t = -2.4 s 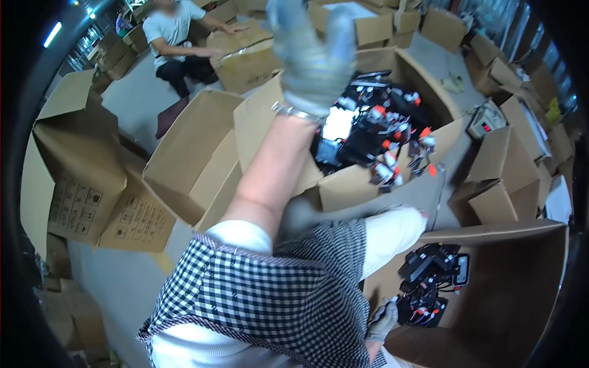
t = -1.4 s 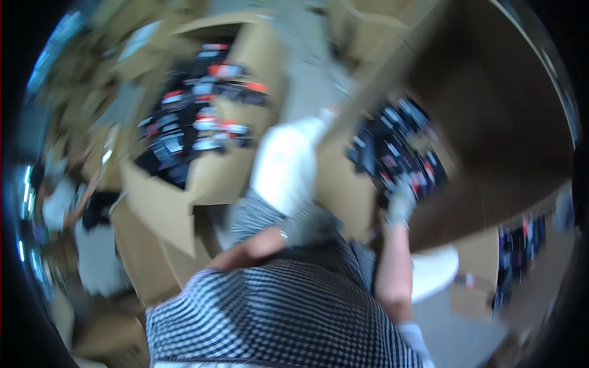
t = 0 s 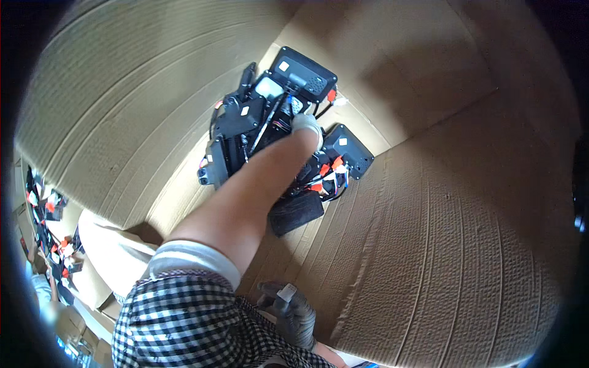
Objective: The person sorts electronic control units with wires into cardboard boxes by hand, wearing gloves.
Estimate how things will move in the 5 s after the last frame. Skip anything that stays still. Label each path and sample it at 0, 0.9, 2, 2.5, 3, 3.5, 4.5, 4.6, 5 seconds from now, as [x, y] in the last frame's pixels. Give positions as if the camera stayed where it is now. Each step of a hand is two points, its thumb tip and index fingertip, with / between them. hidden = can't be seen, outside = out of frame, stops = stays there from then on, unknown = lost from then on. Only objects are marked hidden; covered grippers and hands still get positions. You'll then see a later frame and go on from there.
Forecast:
bunch of black display units with wires: hidden [232, 250] [183, 284] [187, 288] [178, 288] [216, 252] [198, 279] [197, 278] [188, 282]
white test plug on a cable: [287, 293] [282, 292] [187, 335] [196, 332] hidden hidden [192, 314] [191, 314] [204, 323]
left hand: [309, 142]/[308, 135] [229, 265]/[235, 243] [181, 315]/[181, 309] [181, 328]/[181, 321] [189, 332]/[190, 322] [193, 318]/[191, 308] [184, 315]/[189, 313] [185, 315]/[190, 312] [179, 316]/[189, 306]
right hand: [276, 302]/[270, 289] [295, 305]/[282, 283] [188, 342]/[192, 336] [194, 339]/[198, 333] [202, 313]/[201, 306] [251, 240]/[244, 237] [196, 321]/[193, 316] [196, 321]/[193, 317] [213, 331]/[210, 323]

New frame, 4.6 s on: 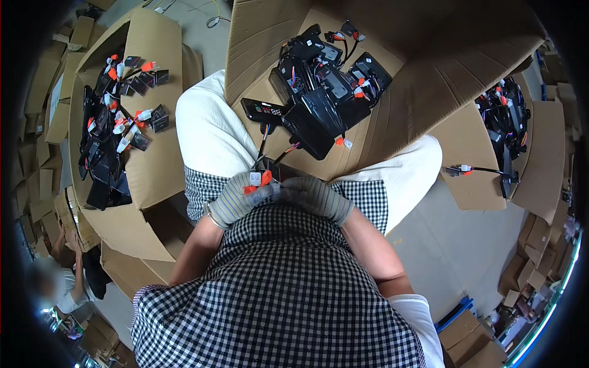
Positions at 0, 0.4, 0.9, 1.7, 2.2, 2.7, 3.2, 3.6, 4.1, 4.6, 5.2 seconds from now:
bunch of black display units with wires: [293, 124] [285, 123] [287, 125] [296, 123] [281, 134] [254, 147] [259, 154] [270, 126] [308, 125] [304, 121] [301, 121]
white test plug on a cable: [276, 188] [301, 164] [282, 189] [282, 184] hidden hidden hidden hidden [308, 191] [303, 173] [289, 175]
left hand: [269, 189]/[274, 187] [267, 173]/[273, 180] [280, 195]/[271, 195] [283, 193]/[269, 194] [276, 187]/[280, 173] [276, 180]/[274, 159] [282, 180]/[277, 161] [260, 181]/[264, 161] [290, 195]/[302, 164] [276, 173]/[281, 163] [271, 183]/[274, 174]
right hand: [282, 193]/[277, 195] [314, 164]/[305, 172] [294, 187]/[293, 187] [296, 186]/[290, 186] [341, 132]/[347, 135] [339, 132]/[344, 125] [357, 114]/[351, 114] [301, 171]/[291, 167] [320, 197]/[299, 186] [312, 177]/[309, 185] [296, 177]/[288, 186]

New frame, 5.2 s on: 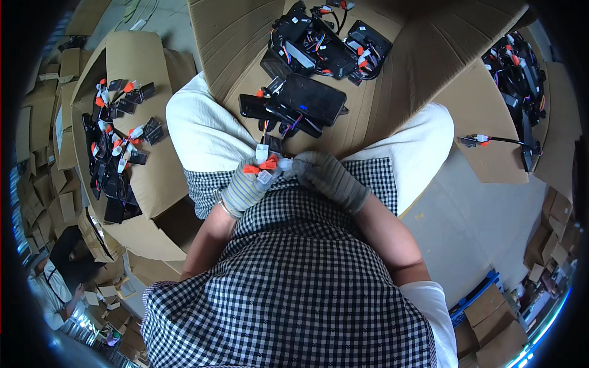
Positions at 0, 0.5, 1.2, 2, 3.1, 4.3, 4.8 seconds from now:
bunch of black display units with wires: [296, 104] [295, 106] [290, 105] [291, 105] [294, 104] [92, 98] [101, 158]
white test plug on a cable: [288, 165] [287, 167] [267, 97] [266, 152] hidden [286, 137] [319, 99]
left hand: [273, 173]/[276, 163] [271, 172]/[278, 168] [248, 145]/[262, 135] [260, 133]/[263, 125] [269, 161]/[277, 162] unknown
right hand: [295, 165]/[289, 176] [296, 164]/[295, 172] [273, 111]/[269, 111] [276, 156]/[279, 157] [272, 141]/[266, 121] [300, 149]/[296, 146] [328, 118]/[316, 110]

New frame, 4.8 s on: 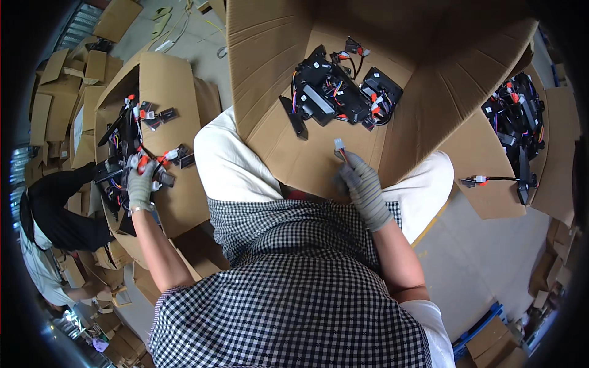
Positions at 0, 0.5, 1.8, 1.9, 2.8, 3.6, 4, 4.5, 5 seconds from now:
white test plug on a cable: [339, 145] [371, 111] [326, 175] [318, 194] [274, 290] [301, 201] [310, 182] [321, 169] [329, 157]
black display unit with wires: [294, 118] [296, 125] [331, 144] [328, 153] [327, 176] [120, 182] hidden hidden hidden
black display unit with wires: hidden hidden hidden hidden hidden hidden [309, 104] [309, 104] [302, 129]
left hand: [149, 162]/[141, 160] [309, 90]/[295, 79] [314, 177]/[322, 162] [316, 196]/[321, 183] [312, 163]/[322, 161] [126, 154]/[128, 140] [337, 155]/[338, 146] [340, 137]/[335, 123] [325, 188]/[324, 180]
right hand: [345, 163]/[335, 156] [372, 121]/[360, 116] [339, 192]/[330, 194] [334, 202]/[328, 212] [295, 288]/[282, 286] [311, 207]/[309, 214] [331, 184]/[315, 179] [332, 176]/[324, 171] [343, 171]/[333, 161]

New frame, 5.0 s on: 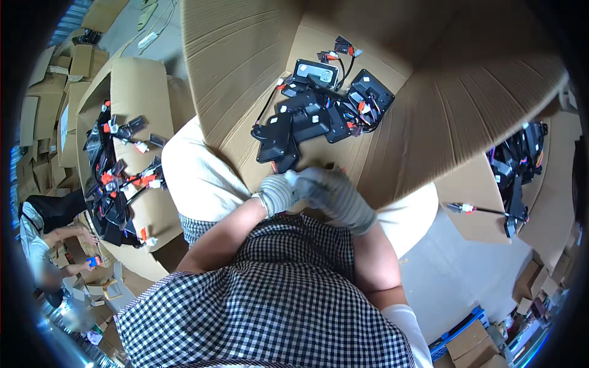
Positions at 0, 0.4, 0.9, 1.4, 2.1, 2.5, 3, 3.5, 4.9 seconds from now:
white test plug on a cable: [291, 176] [385, 226] [313, 219] [271, 229] [275, 243] [272, 257] hidden hidden [250, 190]
black display unit with wires: [276, 138] [306, 183] [277, 179] [267, 196] [277, 206] [274, 201] [296, 181] [228, 139] [118, 223]
left hand: [300, 194]/[300, 185] [249, 130]/[266, 111] [235, 206]/[239, 194] [249, 231]/[262, 204] [255, 244]/[256, 255] [262, 256]/[273, 252] [293, 185]/[296, 179] [201, 150]/[205, 139] [99, 218]/[94, 212]
right hand: [303, 190]/[296, 178] [395, 241]/[366, 228] [323, 227]/[310, 227] [282, 236]/[279, 238] [287, 248]/[284, 239] [287, 259]/[289, 254] [253, 269]/[243, 261] [276, 276]/[261, 273] [252, 193]/[248, 196]

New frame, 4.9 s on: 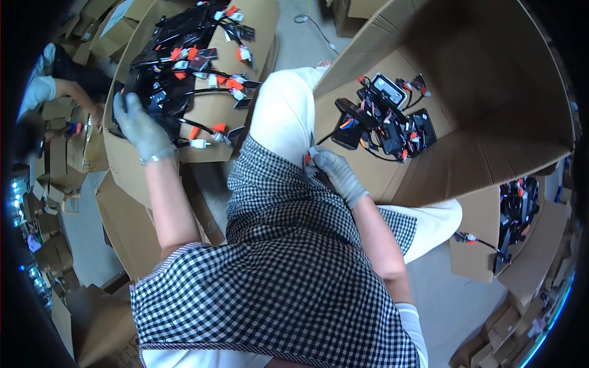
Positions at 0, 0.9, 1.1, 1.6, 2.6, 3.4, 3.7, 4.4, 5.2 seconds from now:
white test plug on a cable: [314, 152] [356, 154] [362, 163] [348, 178] [304, 226] [359, 182] [378, 181] [382, 192] [349, 202]
black display unit with wires: [356, 114] [360, 115] [364, 122] [366, 123] [364, 128] hidden hidden hidden hidden
black display unit with wires: [347, 133] [347, 133] [347, 133] [347, 133] [347, 133] [347, 133] [352, 131] [397, 159] [380, 155]
left hand: [135, 92]/[129, 86] [316, 169]/[320, 159] [332, 170]/[338, 160] [340, 175]/[345, 161] [333, 114]/[337, 110] [375, 164]/[378, 160] [385, 187]/[383, 178] [367, 185]/[368, 189] [341, 200]/[345, 199]
right hand: [317, 154]/[307, 157] [358, 161]/[346, 169] [369, 170]/[354, 179] [359, 177]/[342, 190] [318, 237]/[320, 238] [368, 191]/[352, 198] [387, 188]/[368, 191] [386, 204]/[380, 206] [357, 205]/[355, 207]

